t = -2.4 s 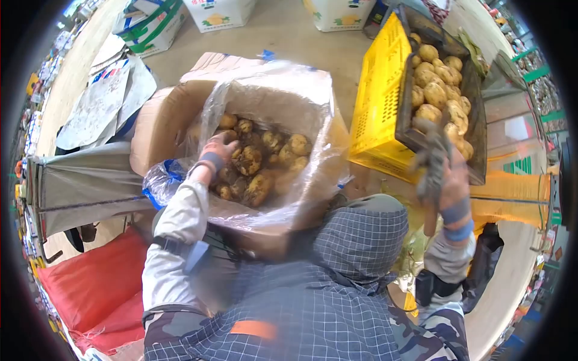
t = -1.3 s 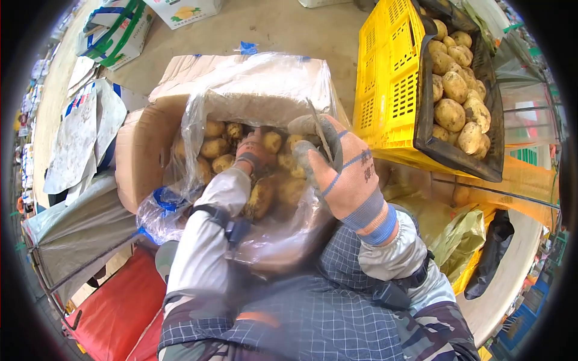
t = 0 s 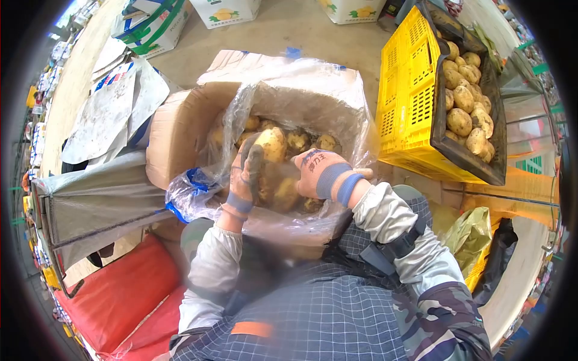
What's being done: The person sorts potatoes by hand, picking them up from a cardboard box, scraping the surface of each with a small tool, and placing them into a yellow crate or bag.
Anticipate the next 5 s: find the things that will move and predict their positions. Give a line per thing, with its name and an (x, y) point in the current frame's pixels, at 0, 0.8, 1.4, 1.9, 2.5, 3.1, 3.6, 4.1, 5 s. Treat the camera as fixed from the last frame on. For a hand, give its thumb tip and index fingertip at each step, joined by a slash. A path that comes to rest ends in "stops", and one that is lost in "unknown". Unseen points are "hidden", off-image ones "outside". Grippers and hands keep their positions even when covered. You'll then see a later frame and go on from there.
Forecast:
wooden-handled knife: (316, 170) (314, 168) (302, 164) (312, 156) (306, 164) (311, 164) (306, 174) (304, 149) (322, 161)
large oblong potato: (270, 146) (263, 151) (260, 152) (269, 137) (261, 142) (261, 145) (255, 141) (228, 157) (253, 155)
left hand: (255, 147)/(264, 137) (233, 143)/(260, 134) (262, 154)/(255, 137) (243, 142)/(255, 118) (272, 159)/(259, 123) (265, 159)/(261, 138) (235, 151)/(246, 125) (255, 162)/(246, 128) (261, 151)/(256, 127)
right hand: (299, 178)/(303, 162) (294, 181)/(300, 168) (294, 169)/(300, 160) (290, 138)/(296, 134) (300, 173)/(303, 156) (293, 172)/(294, 153) (298, 153)/(282, 155) (286, 152)/(290, 124) (300, 170)/(302, 155)

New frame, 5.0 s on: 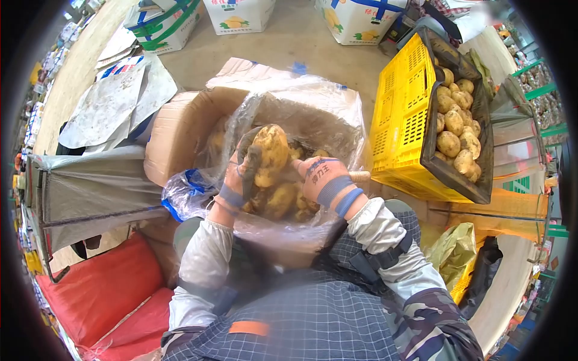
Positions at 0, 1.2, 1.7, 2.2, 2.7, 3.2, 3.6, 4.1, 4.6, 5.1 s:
wooden-handled knife: (321, 171) (473, 186) (482, 191) (482, 158) (378, 153) (351, 194) (335, 192) (340, 175) (382, 161) (494, 171)
large oblong potato: (269, 155) (466, 157) (473, 165) (480, 145) (482, 160) (482, 160) (482, 160) (482, 160) (482, 160) (482, 165)
large dirt-patched potato: hidden hidden hidden (286, 185) (292, 171) (303, 168) (269, 162) hidden hidden hidden
left hand: (268, 155)/(264, 133) (311, 208)/(305, 183) (274, 207)/(270, 193) (261, 173)/(285, 174) (257, 178)/(284, 164) (297, 204)/(279, 153) (268, 190)/(244, 152) unknown
right hand: (300, 178)/(303, 165) (477, 169)/(467, 164) (475, 182)/(474, 174) (484, 152)/(490, 161) (354, 161)/(362, 144) (328, 189)/(325, 156) (307, 177)/(300, 154) (317, 156)/(311, 147) (376, 151)/(372, 137) (493, 158)/(488, 164)

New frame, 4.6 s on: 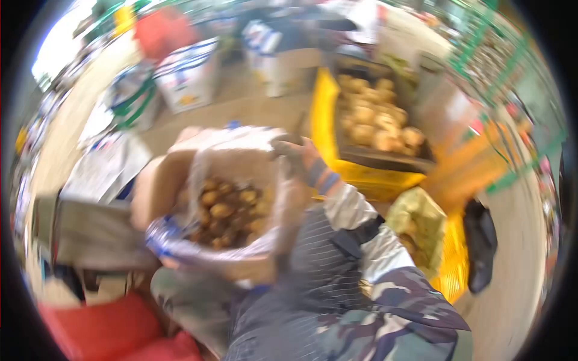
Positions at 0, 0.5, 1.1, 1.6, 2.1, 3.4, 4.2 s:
wooden-handled knife: (294, 162) (424, 134) (342, 147) (260, 195) (274, 184) (411, 161) (265, 195)
large oblong potato: (412, 137) (412, 137) (310, 135) (206, 202) (214, 206) (410, 132) (378, 114)
left hand: (83, 331)/(79, 328) (78, 286)/(73, 280) (237, 185)/(245, 156) (205, 211)/(196, 190) (218, 219)/(202, 191) (229, 214)/(228, 203) (204, 193)/(216, 188)
right hand: (284, 156)/(279, 148) (415, 123)/(416, 132) (325, 124)/(317, 119) (243, 200)/(239, 194) (251, 184)/(252, 180) (421, 134)/(409, 135) (242, 203)/(243, 188)

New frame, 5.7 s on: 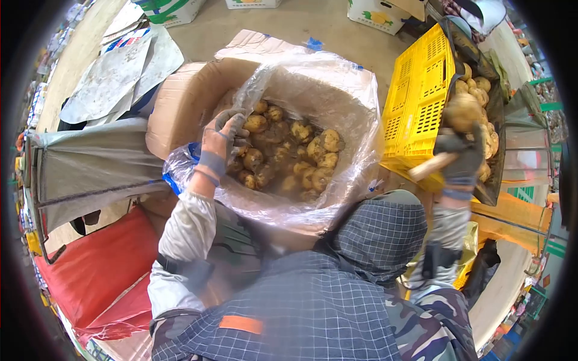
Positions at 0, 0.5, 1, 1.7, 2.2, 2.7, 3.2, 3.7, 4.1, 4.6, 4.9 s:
wooden-handled knife: (443, 160) (388, 174) (401, 148) (322, 163) (326, 168) (331, 171) (327, 164) (348, 145) (362, 150) (341, 143) (351, 151)
rounded muddy potato: (462, 112) (492, 105) stops
small blemished potato: hidden hidden (264, 156) (159, 168) (103, 358) hidden hidden hidden hidden hidden hidden
left hand: (239, 116)/(243, 111) (253, 164)/(261, 152) (261, 165)/(267, 139) (159, 194)/(155, 150) (103, 360)/(100, 357) (98, 337)/(98, 324) outside (159, 191)/(151, 171) (231, 159)/(227, 140) (249, 156)/(262, 143) (238, 147)/(246, 140)
right hand: (476, 124)/(457, 116) (396, 132)/(379, 123) (385, 133)/(371, 126) (305, 155)/(313, 139) (309, 169)/(317, 152) (317, 177)/(322, 158) (320, 182)/(323, 154) (341, 158)/(355, 132) (358, 160)/(369, 134) (341, 154)/(347, 131) (351, 159)/(357, 145)

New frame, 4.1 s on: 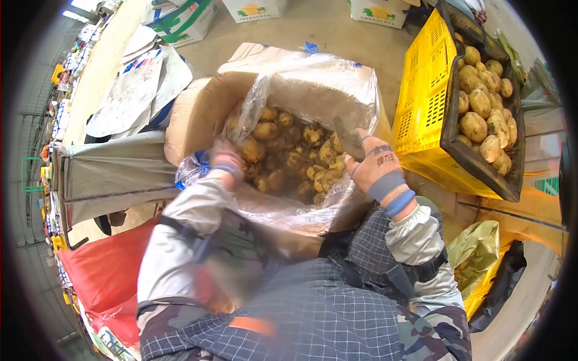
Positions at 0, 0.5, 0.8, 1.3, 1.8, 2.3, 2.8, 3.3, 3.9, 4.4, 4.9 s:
wooden-handled knife: (352, 146) (327, 140) (338, 147) (337, 143) (327, 158) (310, 175) (317, 172) (315, 172) (323, 169) (314, 179) (317, 153)
large round yellow potato: hidden hidden (253, 150) (274, 150) (283, 143) (277, 148) (287, 135) (290, 131) (297, 130) (287, 138) (274, 133)
left hand: (240, 165)/(237, 147) (254, 161)/(266, 148) (251, 153)/(259, 146) (271, 176)/(274, 128) (263, 166)/(257, 119) (240, 140)/(252, 117) (239, 127)/(243, 112) (279, 159)/(250, 110) (258, 137)/(259, 112) (295, 174)/(268, 110) (255, 156)/(265, 117)
right hand: (348, 156)/(360, 129) (327, 151)/(335, 128) (338, 156)/(345, 141) (318, 144)/(326, 133) (308, 147)/(303, 134) (300, 152)/(287, 136) (319, 140)/(299, 133) (313, 134)/(296, 134) (324, 129)/(304, 129) (321, 132)/(291, 138) (284, 164)/(294, 110)

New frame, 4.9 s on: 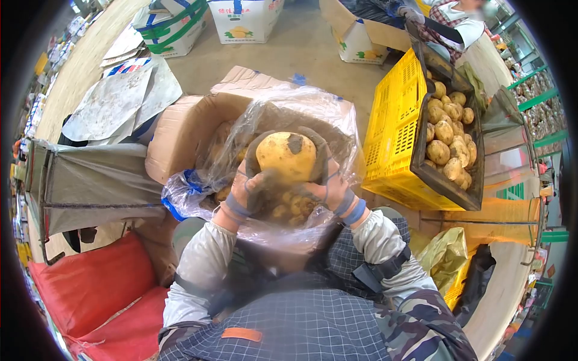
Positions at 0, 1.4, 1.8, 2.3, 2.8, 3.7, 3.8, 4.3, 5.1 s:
wooden-handled knife: (323, 176) (321, 175) (323, 166) (495, 225) (442, 278) (486, 275) (498, 259) (346, 159) (303, 176)
large round yellow potato: (286, 157) (276, 167) (277, 162) (490, 205) (440, 269) hidden hidden hidden hidden
soil-covered oval potato: hidden hidden hidden hidden hidden (303, 206) (306, 204) (298, 170) (271, 171)
left hand: (272, 176)/(275, 141) (249, 152)/(282, 155) (254, 155)/(269, 146) (271, 169)/(272, 158) (322, 189)/(323, 181) (306, 214)/(314, 190) (311, 216)/(321, 192) (292, 178)/(298, 150) (269, 184)/(275, 161)
right hand: (295, 184)/(303, 138) (308, 180)/(313, 158) (303, 167)/(308, 150) (495, 220)/(486, 202) (439, 272)/(452, 265) (481, 273)/(496, 273) (493, 255)/(507, 253) (337, 170)/(338, 156) (297, 191)/(299, 165)

